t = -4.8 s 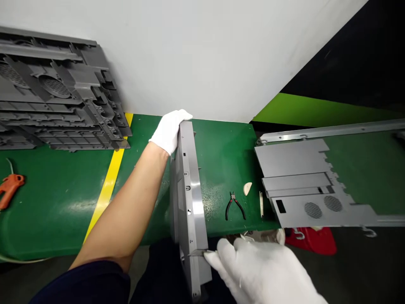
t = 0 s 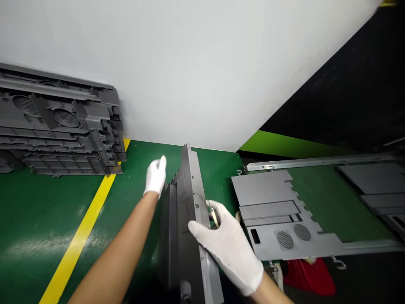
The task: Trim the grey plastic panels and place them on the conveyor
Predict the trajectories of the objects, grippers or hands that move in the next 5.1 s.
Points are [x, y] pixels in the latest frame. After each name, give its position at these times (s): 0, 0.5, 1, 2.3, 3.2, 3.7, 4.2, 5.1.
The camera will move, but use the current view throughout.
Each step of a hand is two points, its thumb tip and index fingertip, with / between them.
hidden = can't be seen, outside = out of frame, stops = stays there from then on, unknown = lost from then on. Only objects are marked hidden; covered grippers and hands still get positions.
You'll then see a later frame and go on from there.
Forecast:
grey plastic panel: [190, 232] [196, 228] hidden [163, 248] [165, 242] [155, 226] [158, 232] [162, 235]
utility knife: [213, 215] [264, 197] [225, 237] [185, 297] [169, 202] [164, 166] [162, 169] [166, 170]
right hand: [193, 223]/[203, 204] [237, 212]/[238, 216] [228, 219]/[215, 236] [201, 301]/outside unknown

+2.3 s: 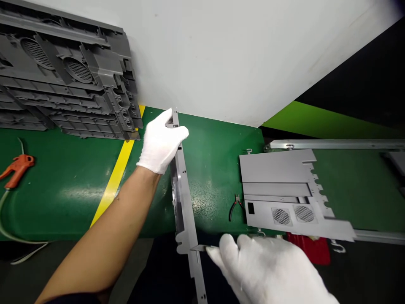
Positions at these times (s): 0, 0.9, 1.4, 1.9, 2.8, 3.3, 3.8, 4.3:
grey plastic panel: [184, 207] [184, 202] [176, 187] [179, 192] [182, 196] [183, 196] [182, 186] [183, 187]
utility knife: [204, 248] [190, 165] [184, 126] [182, 130] [187, 131] [184, 146] [199, 124] [184, 127]
left hand: [185, 134]/[184, 125] [185, 125]/[186, 113] [173, 92]/[178, 114] [176, 94]/[179, 115] [184, 94]/[183, 116] [181, 94]/[180, 115] [185, 116]/[187, 115] [180, 104]/[185, 115]

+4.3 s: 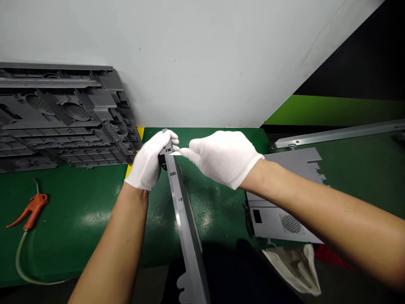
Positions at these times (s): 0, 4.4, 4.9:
grey plastic panel: [185, 220] [128, 167] [128, 167]
grey plastic panel: [285, 203] [285, 203] [245, 214]
utility knife: [178, 153] [251, 191] [255, 197]
right hand: [182, 153]/[200, 158] [259, 207]/[259, 200] [260, 234]/[258, 226]

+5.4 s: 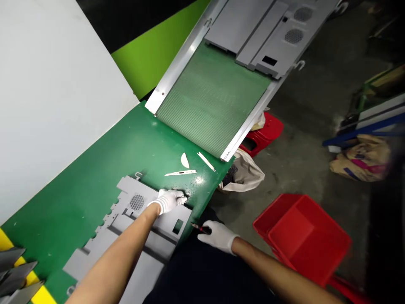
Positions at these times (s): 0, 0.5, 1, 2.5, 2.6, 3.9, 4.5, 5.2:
black and red cutting pliers: [200, 228] [198, 209] [192, 204] [191, 209] [195, 201] [147, 185] [141, 183] [141, 182]
left hand: [186, 198]/[182, 203] [187, 197]/[184, 201] [187, 196]/[183, 200] [189, 201]/[183, 204] [185, 199]/[182, 205] [115, 194]/[115, 193] [118, 188]/[119, 191] [141, 172]/[138, 178]
right hand: [200, 237]/[203, 229] [194, 213]/[197, 211] [190, 207]/[198, 210] [190, 211]/[199, 211] [196, 206]/[204, 207] [142, 187]/[155, 191] [139, 184]/[150, 189] [139, 185]/[150, 189]

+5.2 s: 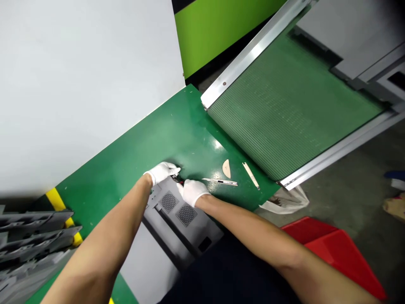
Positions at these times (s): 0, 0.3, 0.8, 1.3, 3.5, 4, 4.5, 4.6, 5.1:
grey plastic panel: [163, 238] [163, 238] [163, 238] [163, 238] [165, 235] [173, 238] stops
black and red cutting pliers: [180, 181] [179, 181] [179, 183] [221, 204] [231, 223] [227, 218] [228, 218] [228, 218] [233, 216]
left hand: [183, 171]/[177, 176] [178, 172]/[175, 176] [170, 165]/[168, 171] [230, 194]/[223, 203] [133, 246]/[126, 257] [172, 218]/[164, 212] [234, 208]/[220, 211] [233, 206]/[220, 211] [233, 206]/[224, 210]
right hand: [178, 184]/[186, 188] [178, 184]/[186, 187] [178, 183]/[185, 188] [221, 202]/[221, 215] [230, 228]/[233, 227] [227, 224]/[232, 223] [226, 223]/[231, 222] [227, 222]/[232, 223] [233, 220]/[240, 222]

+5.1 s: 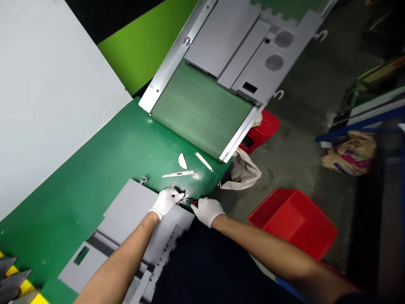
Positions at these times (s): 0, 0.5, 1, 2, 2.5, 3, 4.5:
grey plastic panel: [127, 243] [127, 243] [127, 243] [127, 243] [127, 243] [127, 243] [89, 295]
black and red cutting pliers: [193, 203] [205, 208] [168, 194] [147, 184] [149, 185] [156, 183] [185, 207]
left hand: [186, 192]/[181, 199] [226, 178]/[225, 175] [138, 171]/[141, 180] [134, 168]/[139, 174] [154, 172]/[145, 177] [122, 170]/[125, 173] outside
right hand: [192, 206]/[201, 207] [198, 206]/[202, 215] [165, 196]/[173, 201] [145, 188]/[156, 192] [146, 187]/[158, 191] [155, 184]/[164, 189] [177, 179]/[175, 182]

